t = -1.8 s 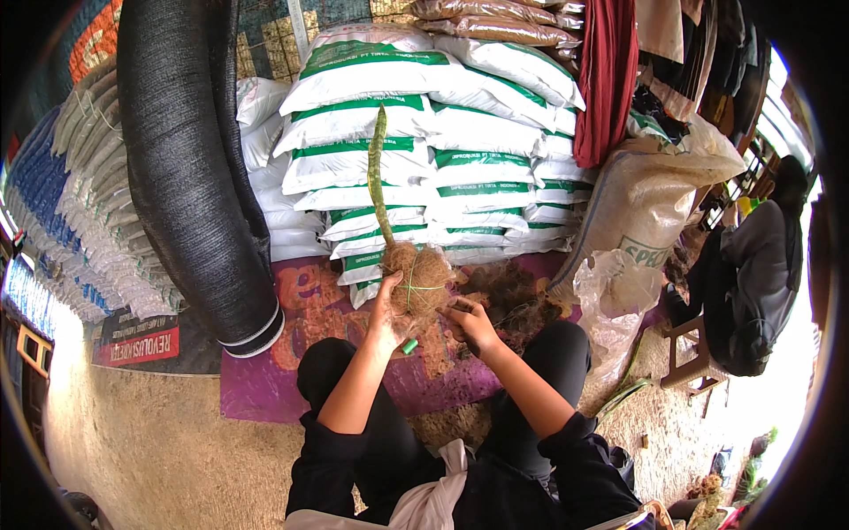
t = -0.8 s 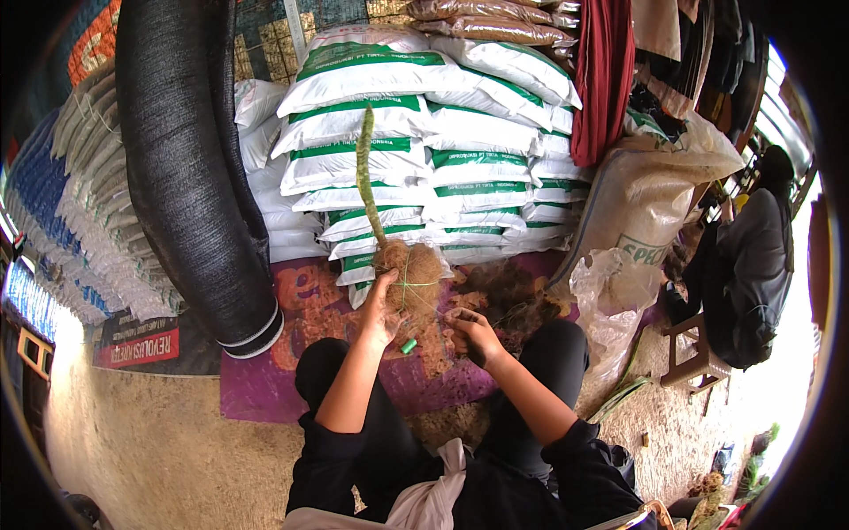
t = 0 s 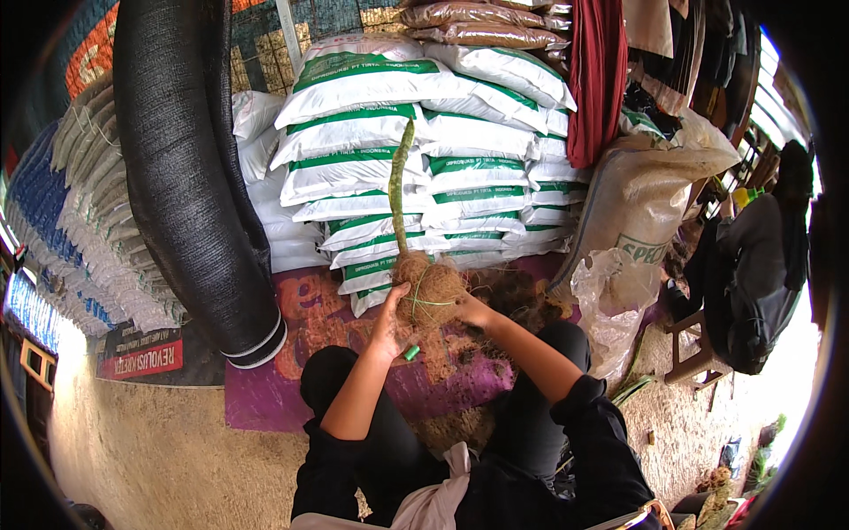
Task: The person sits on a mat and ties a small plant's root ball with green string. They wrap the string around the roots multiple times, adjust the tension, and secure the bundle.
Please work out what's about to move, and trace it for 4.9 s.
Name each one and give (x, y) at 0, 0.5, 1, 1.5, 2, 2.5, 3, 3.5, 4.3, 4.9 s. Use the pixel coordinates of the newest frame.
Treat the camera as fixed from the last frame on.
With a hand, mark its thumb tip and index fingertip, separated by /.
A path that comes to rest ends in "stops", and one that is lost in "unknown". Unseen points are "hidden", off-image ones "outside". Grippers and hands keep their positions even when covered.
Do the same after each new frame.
plant with fiber-wrapped root ball: (430, 288) (439, 294) (447, 295) (453, 295) (442, 286) (445, 289) (438, 286) (431, 286) (444, 300) (458, 301)
green string: (424, 301) (434, 309) (448, 307) (451, 301) (443, 290) (443, 294) (437, 292) (430, 301) (437, 307) (455, 310)
left hand: (405, 283)/(422, 284) (415, 293)/(423, 288) (433, 290)/(434, 284) (438, 286)/(436, 282) (429, 278)/(436, 274) (430, 278)/(440, 277) (422, 276)/(435, 276) (411, 271)/(428, 268) (425, 286)/(444, 284) (444, 298)/(445, 289)
right hand: (436, 310)/(429, 293) (455, 284)/(454, 288) (444, 253)/(458, 247) (438, 255)/(446, 251) (449, 297)/(451, 288) (452, 319)/(449, 305) (454, 319)/(454, 314) (466, 343)/(464, 346) (472, 310)/(467, 301) (463, 239)/(460, 234)

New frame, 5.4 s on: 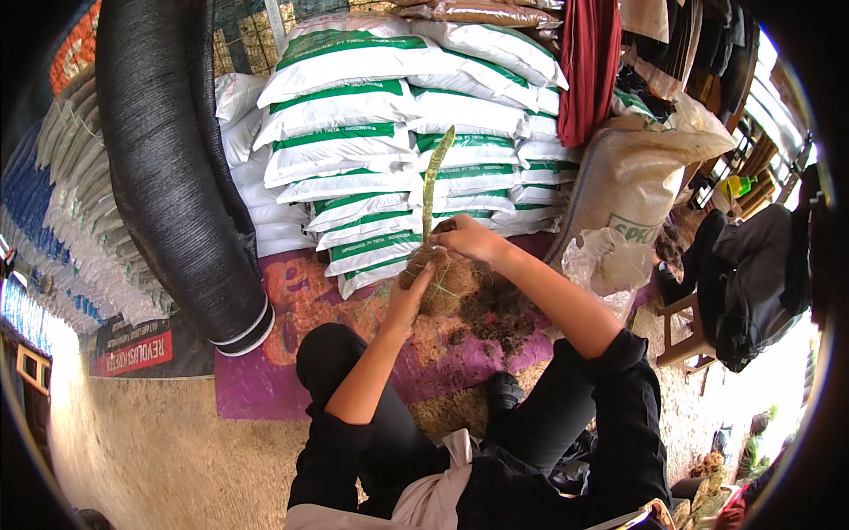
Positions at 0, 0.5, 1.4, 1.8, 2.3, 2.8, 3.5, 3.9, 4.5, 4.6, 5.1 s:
plant with fiber-wrapped root ball: (442, 280) (421, 273) (416, 275) (418, 269) (418, 268) (414, 270) (417, 271) (418, 270) (428, 268) stops
green string: (440, 285) (425, 273) (409, 279) (411, 272) (414, 271) (410, 275) (413, 278) (413, 272) (421, 275) stops
left hand: (428, 265)/(428, 261) (411, 258)/(423, 256) (394, 258)/(412, 251) (397, 253)/(417, 246) (397, 251)/(413, 243) (394, 254)/(410, 247) (393, 252)/(412, 247) (394, 250)/(414, 247) (401, 256)/(423, 254) stops
right hand: (430, 236)/(433, 245) (432, 275)/(430, 270) (485, 323)/(494, 310) (434, 305)/(439, 295) (442, 302)/(448, 299) (433, 320)/(441, 311) (440, 316)/(436, 322) (455, 319)/(448, 326) (442, 311)/(441, 320) stops

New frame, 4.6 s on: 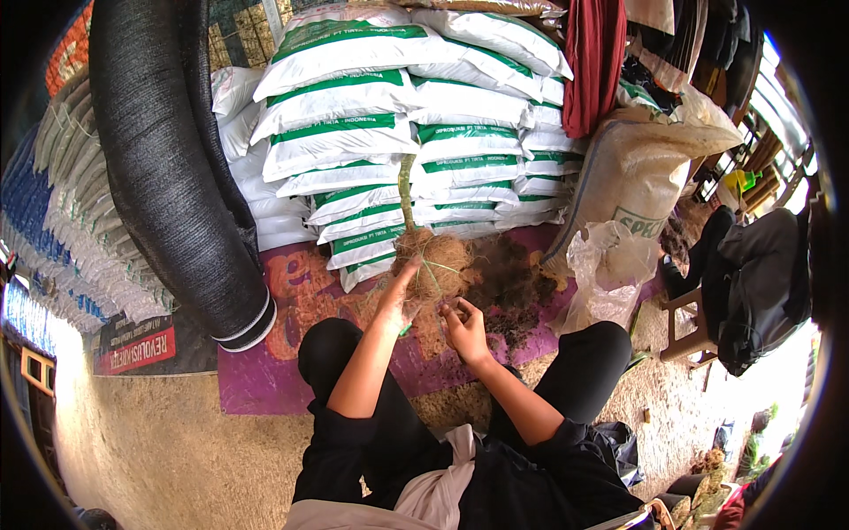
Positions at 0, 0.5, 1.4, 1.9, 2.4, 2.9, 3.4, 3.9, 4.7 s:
green string: (428, 269) (425, 272) (414, 268) (423, 275) (447, 280) (433, 272) (440, 269) (435, 267) (426, 261)
left hand: (410, 255)/(427, 254) (408, 255)/(425, 251) (396, 257)/(415, 252) (403, 264)/(418, 259) (429, 271)/(425, 260) (422, 259)/(423, 255) (429, 256)/(427, 257) (420, 254)/(425, 254) (409, 246)/(423, 241)
right hand: (446, 305)/(445, 314) (447, 308)/(445, 315) (444, 298)/(444, 297) (454, 265)/(451, 256) (428, 216)/(431, 217) (420, 221)/(428, 226) (412, 212)/(417, 218) (412, 212)/(412, 217) (447, 267)/(441, 273)

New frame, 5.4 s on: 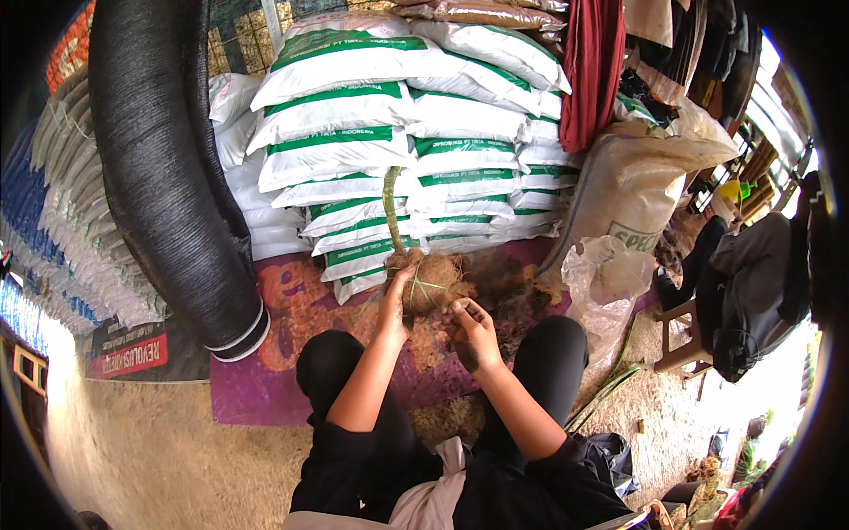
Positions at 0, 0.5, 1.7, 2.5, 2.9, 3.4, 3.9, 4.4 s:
right hand: (456, 305)/(453, 309) (479, 342)/(478, 340) (437, 311)/(442, 304) (396, 265)/(393, 262) (410, 250)/(408, 244) (435, 242)/(438, 228) (441, 313)/(446, 306) (444, 320)/(444, 315)

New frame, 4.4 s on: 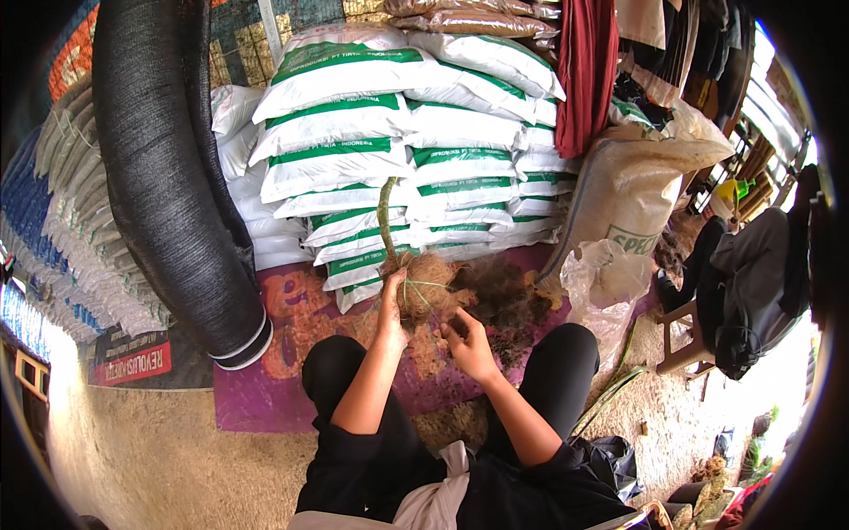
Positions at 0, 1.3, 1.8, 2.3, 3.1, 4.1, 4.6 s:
plant with fiber-wrapped root ball: (422, 285) (422, 287) (425, 295) (419, 308) (415, 302) (439, 330) (458, 334)
green string: (415, 285) (413, 288) (419, 300) (421, 310) (423, 310) (453, 350) (456, 357)
left hand: (401, 271)/(421, 266) (397, 273)/(422, 266) (405, 285)/(421, 282) (414, 300)/(417, 295) (416, 300)/(414, 288) (437, 337)/(417, 311) (432, 326)/(429, 304)
right hand: (443, 326)/(443, 321) (444, 314)/(447, 296) (456, 312)/(457, 297) (432, 288)/(423, 279) (423, 277)/(418, 252) (440, 328)/(436, 297) (444, 334)/(446, 301)

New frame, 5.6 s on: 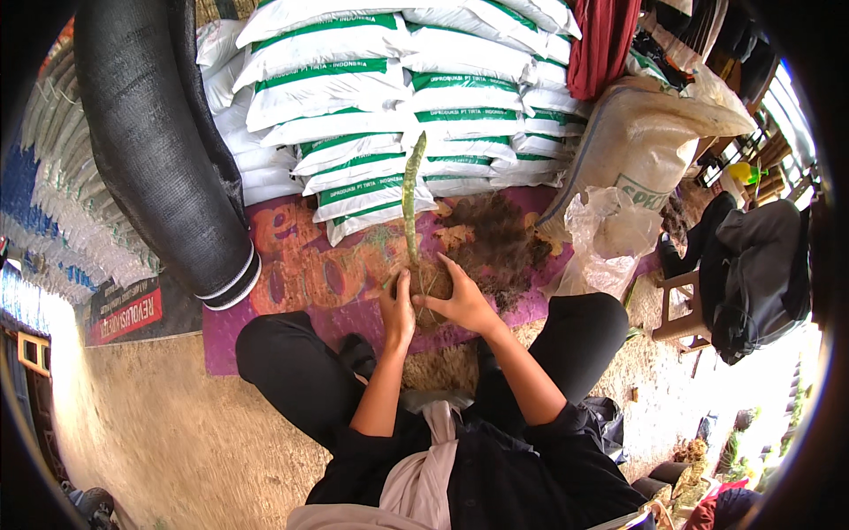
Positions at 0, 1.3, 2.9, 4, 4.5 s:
green string: hidden (378, 234) (376, 238) (360, 194) (350, 208)
left hand: (403, 271)/(407, 273) (371, 297)/(370, 301) (389, 269)/(385, 263) (339, 168)/(339, 166) (320, 195)/(317, 189)
right hand: (420, 300)/(441, 255) (414, 304)/(431, 282) (424, 259)/(426, 252) (358, 202)/(356, 187) (367, 219)/(368, 215)

